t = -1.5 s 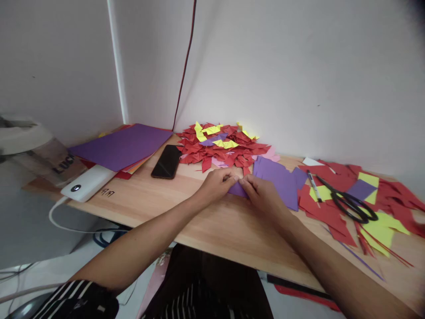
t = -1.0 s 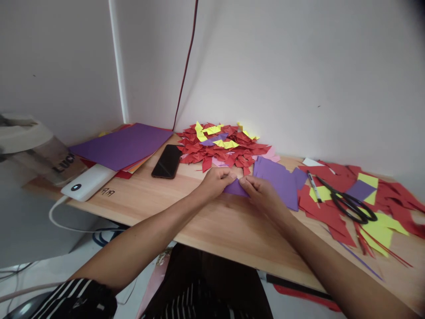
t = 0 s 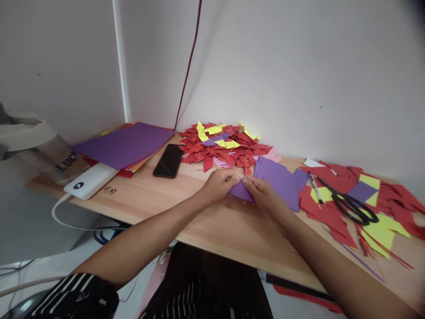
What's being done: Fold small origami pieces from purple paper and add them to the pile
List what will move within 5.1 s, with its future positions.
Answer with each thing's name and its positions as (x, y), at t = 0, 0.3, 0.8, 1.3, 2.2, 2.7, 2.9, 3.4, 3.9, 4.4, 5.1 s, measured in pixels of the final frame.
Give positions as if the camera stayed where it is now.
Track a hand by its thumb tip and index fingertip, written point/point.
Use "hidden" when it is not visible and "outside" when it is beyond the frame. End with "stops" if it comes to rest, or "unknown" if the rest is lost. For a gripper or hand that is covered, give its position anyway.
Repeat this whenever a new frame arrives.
small folded purple paper: (240, 191) (241, 192) (240, 190) (239, 190) (238, 188) (233, 182) (230, 178) (238, 191) (244, 189) (249, 182) (244, 187)
left hand: (241, 178)/(230, 186) (241, 178)/(232, 187) (241, 176)/(235, 185) (241, 177)/(236, 186) (239, 175)/(233, 181) (234, 170)/(227, 177) (230, 167)/(224, 174) (242, 177)/(234, 186) (241, 180)/(236, 188) (241, 176)/(230, 188) (240, 181)/(237, 189)
right hand: (241, 178)/(244, 191) (241, 179)/(245, 192) (243, 179)/(248, 190) (243, 180)/(248, 190) (241, 178)/(250, 190) (243, 179)/(253, 192) (246, 179)/(254, 192) (242, 182)/(245, 190) (249, 178)/(251, 187) (256, 172)/(259, 183) (248, 177)/(251, 188)

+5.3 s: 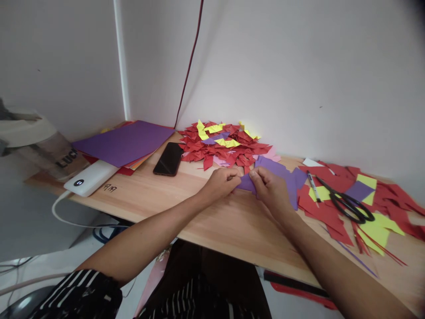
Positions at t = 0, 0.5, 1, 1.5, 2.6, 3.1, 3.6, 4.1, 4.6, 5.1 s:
small folded purple paper: (246, 183) (251, 181) (239, 187) (235, 183) (243, 184) (248, 181) (237, 191) (233, 181) (234, 184) (235, 185)
left hand: (238, 180)/(237, 188) (236, 181)/(232, 190) (241, 174)/(235, 182) (236, 169)/(228, 179) (240, 177)/(230, 184) (242, 180)/(235, 189) (244, 175)/(234, 184) (236, 167)/(225, 177) (239, 173)/(230, 182) (240, 171)/(233, 182)
right hand: (252, 172)/(255, 184) (257, 170)/(263, 183) (243, 177)/(246, 187) (241, 178)/(249, 190) (246, 176)/(251, 187) (252, 172)/(257, 185) (239, 180)/(246, 193) (241, 180)/(248, 195) (237, 184)/(241, 189) (238, 184)/(239, 201)

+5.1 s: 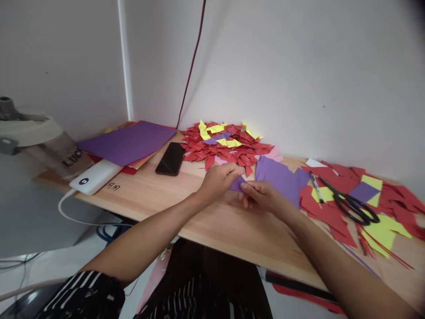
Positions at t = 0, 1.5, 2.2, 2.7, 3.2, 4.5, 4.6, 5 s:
small folded purple paper: (237, 184) (248, 174) (246, 169) (255, 177) (255, 178) (232, 177) (233, 177) (233, 184)
left hand: (241, 171)/(235, 182) (241, 172)/(227, 181) (236, 166)/(226, 177) (247, 172)/(236, 182) (248, 175)/(236, 184) (234, 178)/(233, 184) (232, 178)/(229, 187) (225, 191)/(226, 193)
right hand: (240, 184)/(240, 201) (255, 170)/(264, 189) (259, 168)/(268, 187) (260, 168)/(253, 174) (260, 170)/(249, 170) (240, 186)/(235, 185) (241, 187)/(236, 187) (236, 192)/(232, 193)

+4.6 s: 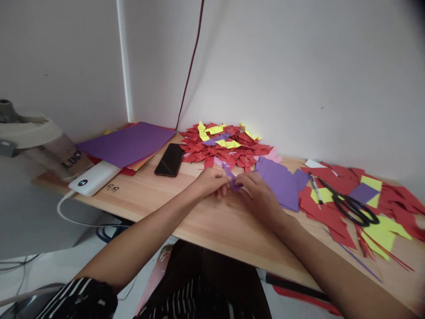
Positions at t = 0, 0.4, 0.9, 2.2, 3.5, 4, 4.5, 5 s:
small folded purple paper: (232, 178) (232, 185) (230, 184) (229, 188) (229, 188) (228, 189) (230, 187) (229, 191)
left hand: (230, 179)/(227, 188) (223, 193)/(225, 194) (228, 191)/(223, 193) (221, 194)/(220, 198) (221, 196)/(223, 199) (220, 201)/(223, 202) (222, 206)/(227, 200) (218, 208)/(224, 200)
right hand: (240, 188)/(234, 188) (235, 193)/(231, 194) (233, 187)/(236, 191) (232, 187)/(237, 189) (231, 187)/(235, 189) (236, 184)/(234, 185) (226, 211)/(225, 195) (227, 211)/(228, 199)

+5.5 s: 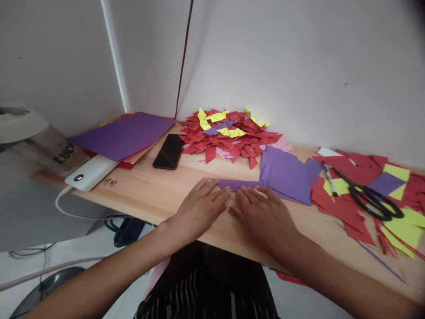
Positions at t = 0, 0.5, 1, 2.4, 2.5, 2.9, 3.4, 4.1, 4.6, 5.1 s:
small folded purple paper: (234, 185) (235, 186) (234, 185) (232, 190) (231, 190) stops
left hand: (224, 206)/(230, 192) (225, 207)/(233, 197) (224, 205)/(232, 197) (224, 192)/(223, 194) stops
right hand: (236, 203)/(237, 195) (242, 197)/(245, 192) (237, 204)/(243, 187) (240, 192)/(244, 200) (240, 192)/(243, 200) (241, 195)/(243, 201) (242, 193)/(243, 199) (238, 191)/(240, 200) (236, 191)/(237, 196) (234, 191)/(237, 197)

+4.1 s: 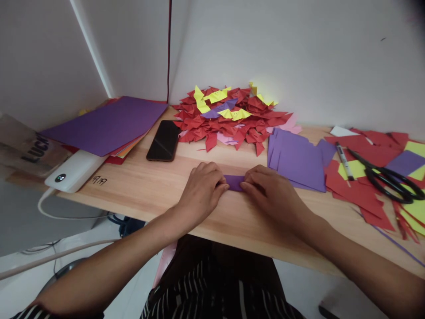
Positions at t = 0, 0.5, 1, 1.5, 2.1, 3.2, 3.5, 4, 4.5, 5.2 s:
left hand: (227, 185)/(224, 189) (224, 184)/(223, 188) (227, 182)/(225, 188) (228, 182)/(224, 186) (228, 183)/(222, 185) (229, 203)/(233, 188) (229, 201)/(233, 188) (219, 203)/(224, 191) (225, 209)/(232, 190) (219, 206)/(227, 191)
right hand: (245, 182)/(247, 191) (242, 181)/(243, 187) (240, 181)/(243, 187) (240, 183)/(242, 186) (247, 182)/(245, 188) (255, 172)/(250, 178) (240, 202)/(234, 189) (242, 205)/(240, 188) (239, 207)/(232, 186) (235, 205)/(232, 183)

